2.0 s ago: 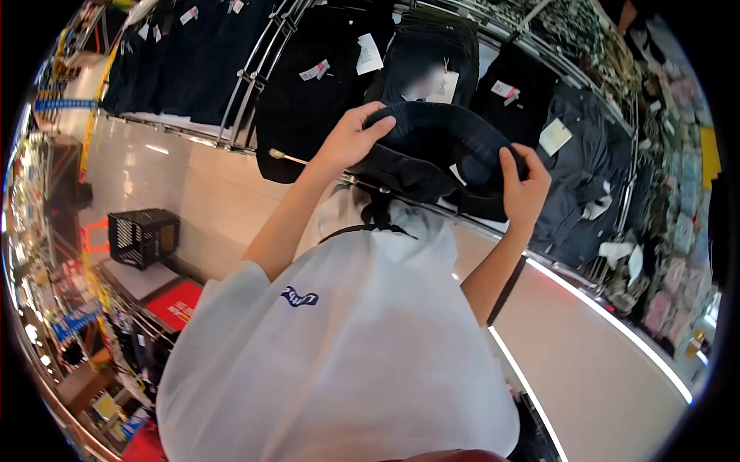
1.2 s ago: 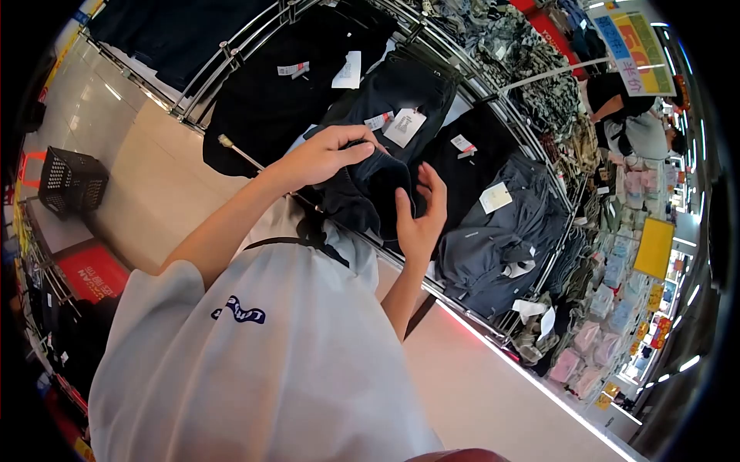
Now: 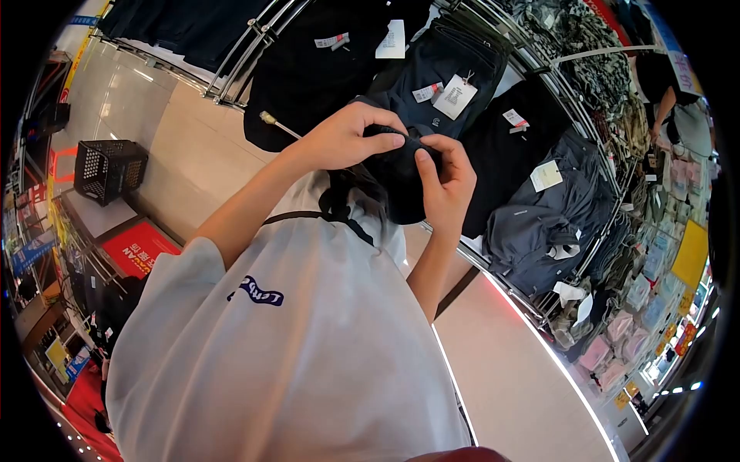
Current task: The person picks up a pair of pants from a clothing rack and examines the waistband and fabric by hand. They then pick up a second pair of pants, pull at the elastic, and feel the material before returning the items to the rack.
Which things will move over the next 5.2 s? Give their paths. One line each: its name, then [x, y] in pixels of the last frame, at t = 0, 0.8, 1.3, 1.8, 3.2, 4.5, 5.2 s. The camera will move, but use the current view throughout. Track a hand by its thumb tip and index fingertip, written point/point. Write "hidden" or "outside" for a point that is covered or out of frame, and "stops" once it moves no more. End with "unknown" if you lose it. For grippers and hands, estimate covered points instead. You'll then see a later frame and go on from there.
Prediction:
dark elastic-waist pants: [399, 176] [385, 140] [355, 128] [331, 130] [323, 133] [329, 116] [335, 124]
left hand: [397, 144]/[400, 141] [398, 111]/[400, 112] [369, 97]/[377, 99] [338, 98]/[347, 100] [330, 104]/[340, 103] [313, 78]/[330, 72] [314, 91]/[324, 83]
right hand: [421, 152]/[425, 145] [413, 121]/[417, 118] [382, 106]/[387, 102] [361, 111]/[366, 105] [341, 106]/[345, 97] [359, 113]/[374, 95] [380, 90]/[381, 93]

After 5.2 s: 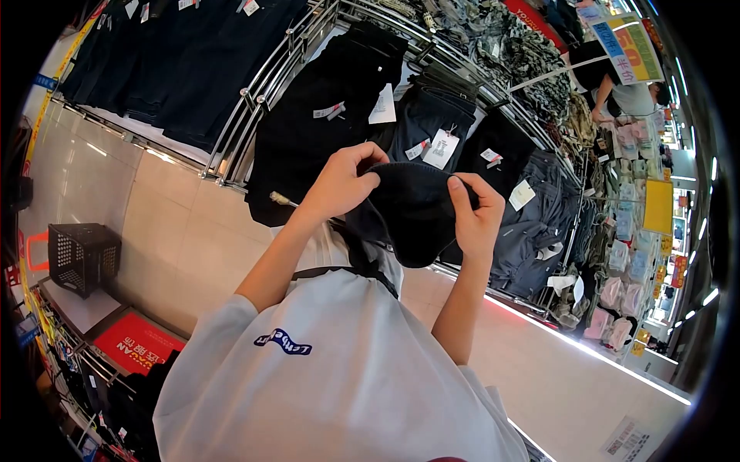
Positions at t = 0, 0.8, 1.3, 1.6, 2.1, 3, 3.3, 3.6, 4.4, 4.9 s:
dark elastic-waist pants: [410, 210] [405, 196] [400, 193] [400, 194] [407, 199] [439, 215] [439, 215] [427, 216] [400, 235] [403, 234]
left hand: [376, 178]/[384, 171] [396, 147]/[404, 160] [392, 141]/[400, 151] [391, 139]/[402, 148] [400, 144]/[411, 153] [407, 182]/[408, 181] [412, 173]/[410, 180] [413, 172]/[423, 178] [410, 196]/[416, 181] [417, 201]/[414, 187]
right hand: [452, 181]/[451, 182] [427, 183]/[432, 178] [423, 172]/[425, 173] [421, 179]/[432, 186] [408, 198]/[434, 192] [492, 191]/[485, 197] [493, 202]/[487, 208] [459, 208]/[457, 204] [432, 203]/[433, 213] [440, 196]/[438, 208]

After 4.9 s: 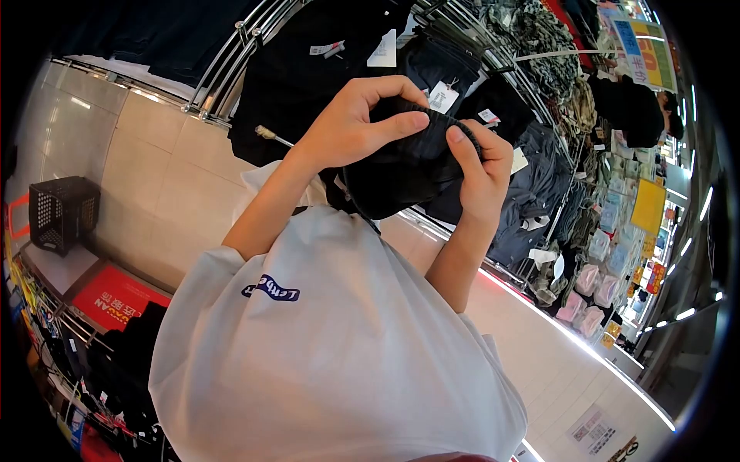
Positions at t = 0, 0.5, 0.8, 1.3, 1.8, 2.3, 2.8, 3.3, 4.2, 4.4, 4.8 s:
dark elastic-waist pants: [405, 164] [413, 162] [409, 163] [409, 167] [408, 165] [410, 168] [439, 161] [464, 179] [471, 177] [486, 179] [473, 210]
left hand: [424, 128]/[421, 116] [429, 126]/[421, 113] [419, 125]/[417, 114] [430, 126]/[429, 115] [431, 122]/[427, 126] [435, 138]/[434, 131] [415, 175]/[410, 145] [443, 168]/[429, 162] [450, 150]/[447, 146] [457, 144]/[457, 138] [476, 178]/[468, 176]
right hand: [449, 128]/[445, 142] [447, 125]/[451, 119] [440, 128]/[454, 116] [450, 127]/[460, 122] [451, 124]/[445, 127] [465, 126]/[455, 133] [516, 133]/[505, 133] [522, 175]/[511, 177] [521, 153]/[521, 151] [537, 162]/[538, 160] [498, 195]/[512, 174]

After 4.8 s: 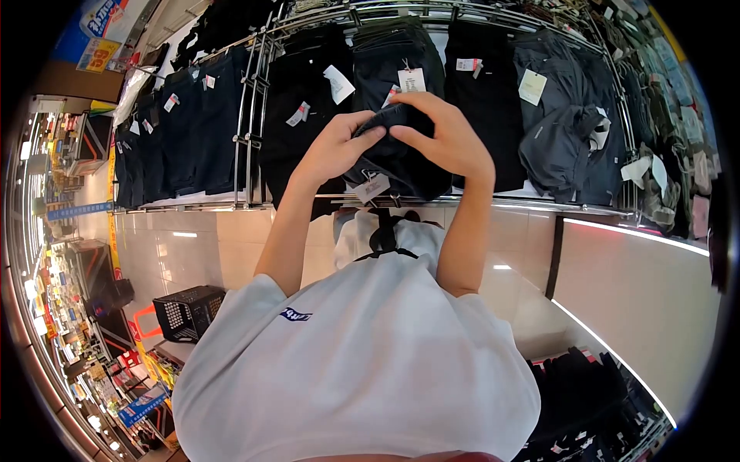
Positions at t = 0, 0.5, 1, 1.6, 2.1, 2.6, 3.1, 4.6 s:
dark elastic-waist pants: [399, 162] [421, 159] [412, 160] [413, 154] [419, 145] [431, 146] [401, 152] [344, 171]
left hand: [382, 133]/[381, 137] [407, 144]/[409, 145] [391, 153]/[398, 157] [391, 134]/[402, 123] [370, 145]/[384, 136] [372, 149]/[390, 143] [348, 154]/[350, 143] [291, 145]/[305, 147]
right hand: [397, 131]/[397, 101] [444, 88]/[446, 106] [437, 84]/[445, 88] [423, 105]/[426, 108] [432, 103]/[431, 114] [466, 88]/[462, 98] [440, 108]/[448, 117] [373, 114]/[372, 125]

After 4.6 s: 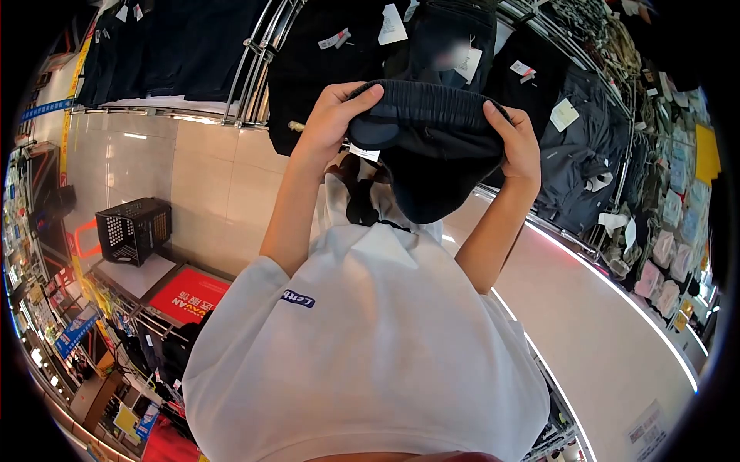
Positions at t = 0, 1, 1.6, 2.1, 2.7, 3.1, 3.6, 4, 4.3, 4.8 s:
dark elastic-waist pants: [430, 144] [417, 128] [401, 119] [392, 117] [393, 125] [402, 119] [424, 117] [429, 124] [430, 127] [432, 130]
left hand: [380, 89]/[390, 96] [365, 71]/[393, 81] [353, 59]/[392, 73] [332, 59]/[367, 68] [342, 60]/[373, 70] [337, 54]/[370, 53] [361, 75]/[368, 69] [407, 111]/[404, 105] [396, 103]/[401, 99] [416, 92]/[428, 87]
right hand: [486, 104]/[473, 111] [451, 119]/[463, 109] [408, 119]/[417, 109] [408, 130]/[411, 131] [403, 145]/[403, 121] [447, 118]/[434, 112] [487, 109]/[460, 89] [490, 111]/[458, 90] [503, 114]/[474, 95] [417, 155]/[438, 134]

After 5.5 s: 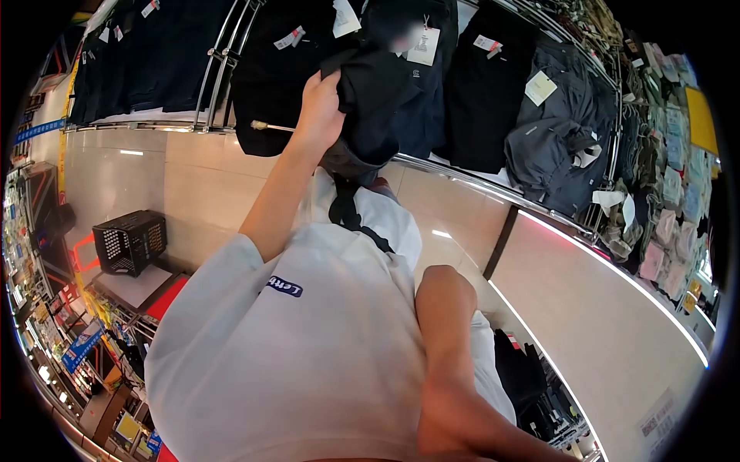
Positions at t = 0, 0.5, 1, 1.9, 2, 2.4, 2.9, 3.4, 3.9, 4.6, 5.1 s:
dark elastic-waist pants: [372, 113] [369, 101] [337, 96] [339, 80] [340, 79] [338, 78] [343, 81] [346, 84] [323, 80] [324, 66] [332, 73]
left hand: [341, 65]/[354, 58] [341, 55]/[355, 48] [314, 58]/[328, 50] [315, 41]/[331, 35] [317, 37]/[332, 33] [321, 36]/[335, 31] [326, 44]/[336, 37] [328, 47]/[341, 54] [326, 42]/[341, 44] [300, 39]/[329, 31] [306, 41]/[334, 38]

